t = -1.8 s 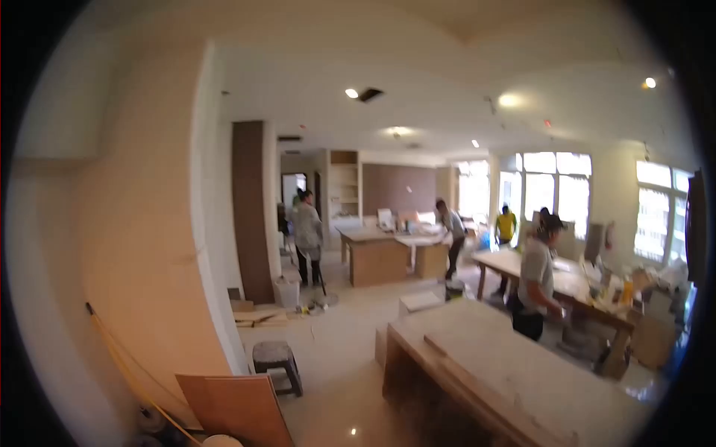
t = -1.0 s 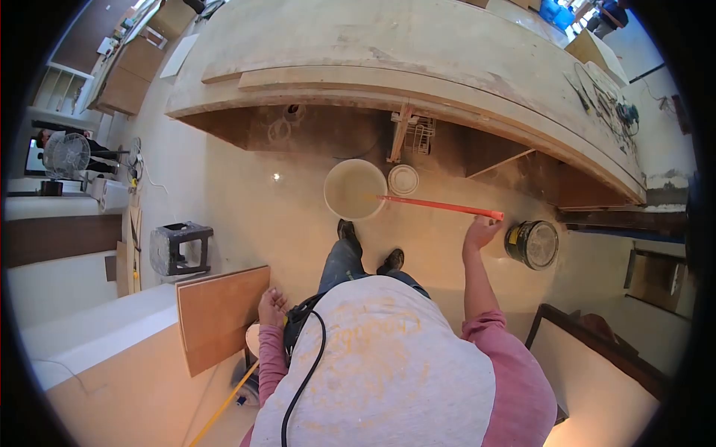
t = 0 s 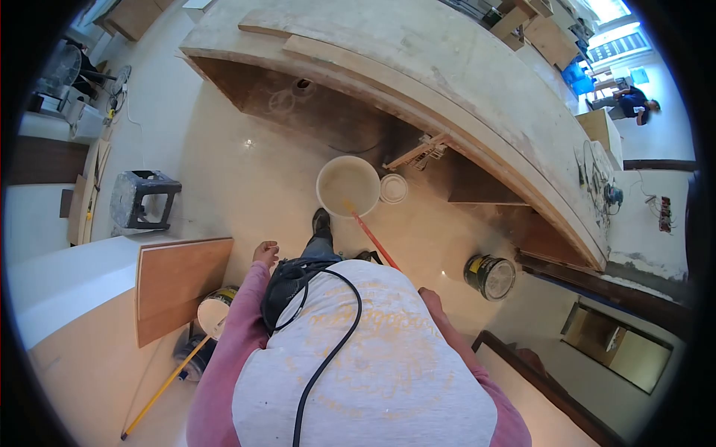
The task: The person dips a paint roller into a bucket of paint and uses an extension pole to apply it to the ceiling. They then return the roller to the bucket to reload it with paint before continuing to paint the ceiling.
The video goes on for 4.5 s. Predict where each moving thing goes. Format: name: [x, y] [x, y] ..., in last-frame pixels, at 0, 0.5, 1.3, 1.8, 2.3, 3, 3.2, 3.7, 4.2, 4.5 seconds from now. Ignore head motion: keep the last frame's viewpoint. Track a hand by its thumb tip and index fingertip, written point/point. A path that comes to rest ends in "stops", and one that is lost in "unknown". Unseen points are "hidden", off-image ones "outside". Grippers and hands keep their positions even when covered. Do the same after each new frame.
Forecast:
paint roller on orange extension pole: [373, 239] [369, 231] [373, 236] [374, 239] [374, 240] [386, 245] [387, 245] [395, 249] [405, 262] [414, 263]
left hand: [277, 247]/[275, 242] [280, 260]/[279, 255] [282, 259]/[281, 256] [279, 266]/[278, 263] [280, 272]/[279, 268] [277, 271]/[276, 267] [281, 261]/[280, 257] [287, 251]/[285, 247] [283, 252]/[281, 251] [312, 226]/[311, 227]
right hand: [413, 293]/[419, 296] [413, 294]/[418, 296] [420, 296]/[427, 301] [417, 296]/[426, 301] [410, 290]/[419, 293] [428, 305]/[436, 307] [427, 310]/[435, 307] [447, 324]/[452, 321] stops

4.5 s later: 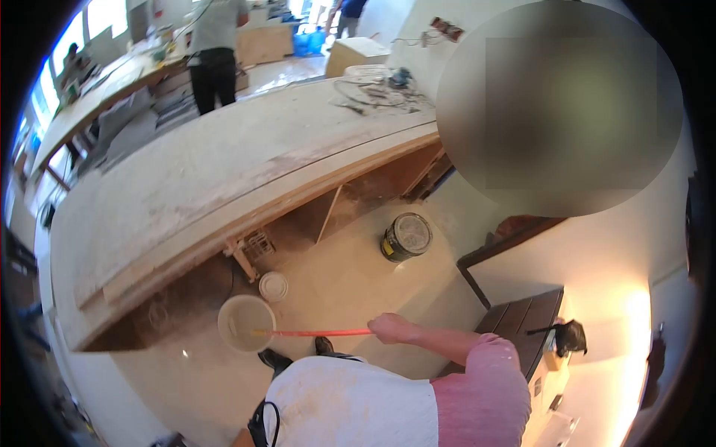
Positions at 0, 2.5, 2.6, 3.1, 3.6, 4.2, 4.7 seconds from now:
paint roller on orange extension pole: [304, 333] hidden hidden [307, 339] [290, 343] [255, 346] [244, 347]
left hand: [241, 378]/[244, 379] [214, 326]/[219, 319] [216, 338]/[222, 331] [246, 403]/[251, 401] [255, 413]/[261, 411] [232, 392]/[237, 390] [214, 387]/[219, 385]
right hand: [378, 331]/[378, 329] [382, 338]/[384, 334] [385, 337]/[386, 333] [369, 335]/[369, 328] [358, 332]/[360, 332] [319, 335]/[328, 330] [313, 337]/[317, 328]

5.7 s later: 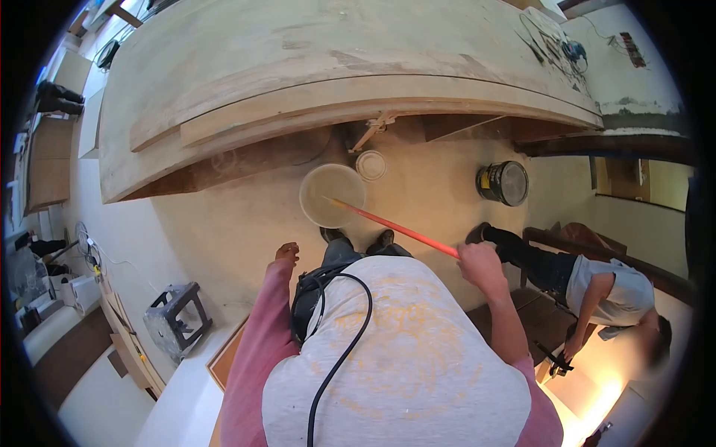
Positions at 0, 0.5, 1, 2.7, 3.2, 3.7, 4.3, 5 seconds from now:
paint roller on orange extension pole: [386, 223] [442, 222] [489, 198] hidden hidden hidden hidden hidden
left hand: [298, 249]/[297, 243] [347, 252]/[344, 246] [406, 226]/[403, 228] unknown
right hand: [464, 263]/[468, 258] [505, 252]/[505, 248] [526, 213]/[525, 210] unknown

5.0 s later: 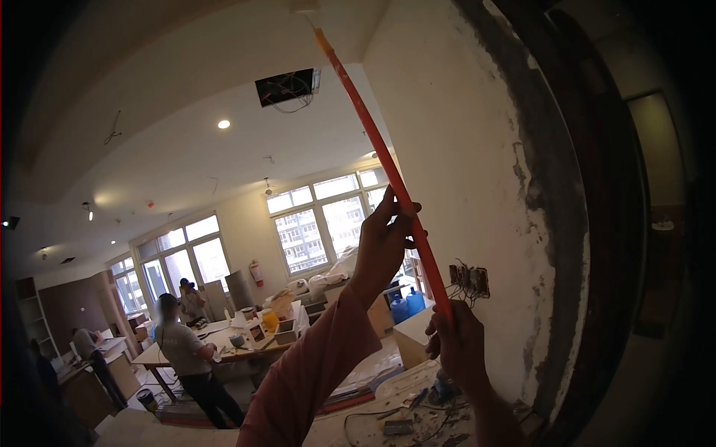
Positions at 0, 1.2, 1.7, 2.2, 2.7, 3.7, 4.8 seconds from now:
paint roller on orange extension pole: [373, 134] [354, 149] [356, 153] [363, 148] [390, 138] [421, 143] [377, 159]
left hand: [410, 208]/[401, 186] [375, 192]/[373, 182] [376, 195]/[373, 186] [390, 204]/[381, 188] [425, 231]/[407, 193] [452, 237]/[433, 198] [394, 197]/[389, 188]
right hand: [438, 314]/[436, 316] [393, 248]/[394, 255] [389, 243]/[391, 250] [404, 257]/[405, 261] [442, 300]/[437, 298] [465, 316]/[460, 310] [407, 244]/[406, 251]

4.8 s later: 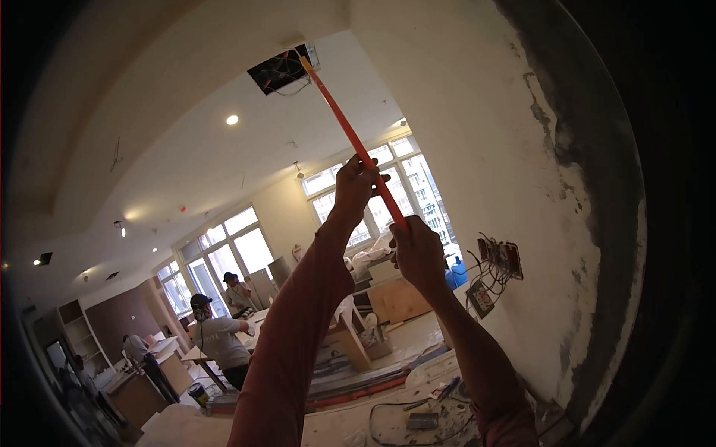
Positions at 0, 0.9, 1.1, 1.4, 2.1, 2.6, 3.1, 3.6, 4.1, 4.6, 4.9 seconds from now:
paint roller on orange extension pole: [345, 125] [331, 132] [327, 124] [321, 117] [311, 119] [307, 124] [310, 128] [321, 136] [322, 143] [307, 156] [294, 149]
left hand: [377, 167]/[373, 157] [364, 176]/[361, 165] [368, 186]/[361, 165] [376, 217]/[358, 174] [372, 244]/[341, 192] [368, 249]/[336, 195] [362, 227]/[341, 187] [359, 196]/[355, 177] [348, 181]/[346, 170] [336, 196]/[334, 183] [325, 194]/[324, 180]
right hand: [395, 226]/[398, 235] [380, 235]/[385, 238] [389, 252]/[393, 253] [403, 298]/[403, 293] [400, 335]/[402, 321] [394, 337]/[396, 321] [387, 311]/[388, 303] [378, 263]/[383, 262] [361, 237]/[366, 241] [352, 251]/[356, 254] [339, 250]/[345, 253]

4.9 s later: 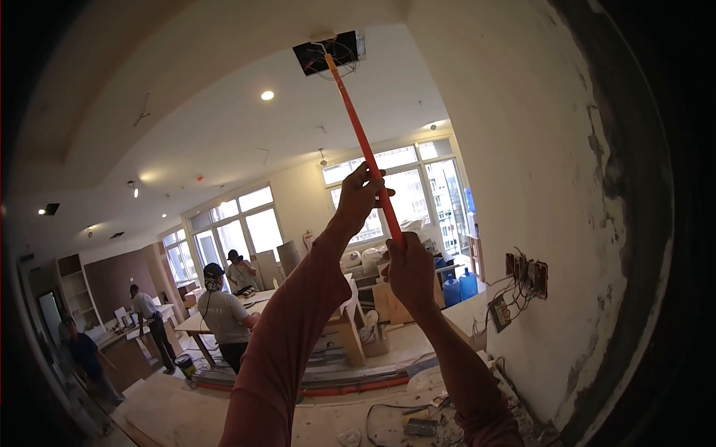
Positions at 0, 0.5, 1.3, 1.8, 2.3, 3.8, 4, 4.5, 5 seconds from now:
paint roller on orange extension pole: [358, 129] [350, 122] [333, 100] [332, 100] [332, 107] [374, 130] [374, 126] [378, 114] [370, 102]
left hand: [383, 181]/[381, 167] [382, 201]/[374, 172] [386, 259]/[360, 195] [385, 260]/[358, 200] [380, 251]/[359, 197] [395, 180]/[395, 171] [397, 174]/[397, 169] [419, 215]/[398, 177] [418, 250]/[390, 194]
right hand: [391, 242]/[394, 246] [396, 277]/[398, 276] [399, 363]/[402, 347] [397, 366]/[402, 349] [393, 354]/[397, 339] [401, 240]/[403, 242] [403, 237]/[405, 240] [427, 308]/[427, 298] [425, 344]/[427, 327]

